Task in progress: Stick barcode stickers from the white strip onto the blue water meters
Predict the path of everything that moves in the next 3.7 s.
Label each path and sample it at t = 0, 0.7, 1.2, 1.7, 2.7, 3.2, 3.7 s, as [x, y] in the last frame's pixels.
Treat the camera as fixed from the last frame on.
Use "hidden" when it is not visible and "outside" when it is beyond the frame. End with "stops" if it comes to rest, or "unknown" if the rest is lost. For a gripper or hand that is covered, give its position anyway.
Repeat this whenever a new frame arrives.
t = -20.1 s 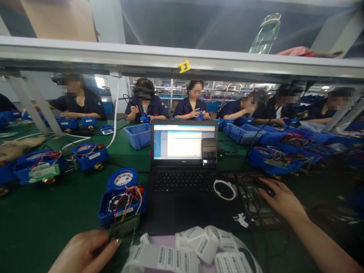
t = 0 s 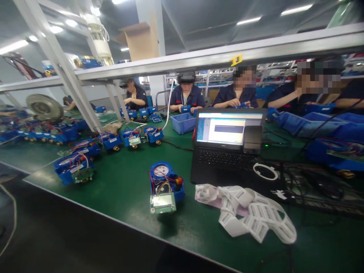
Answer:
green circuit board with wires: [163, 202] [166, 198] [158, 180] [156, 181] [157, 175] [160, 195] [160, 195]

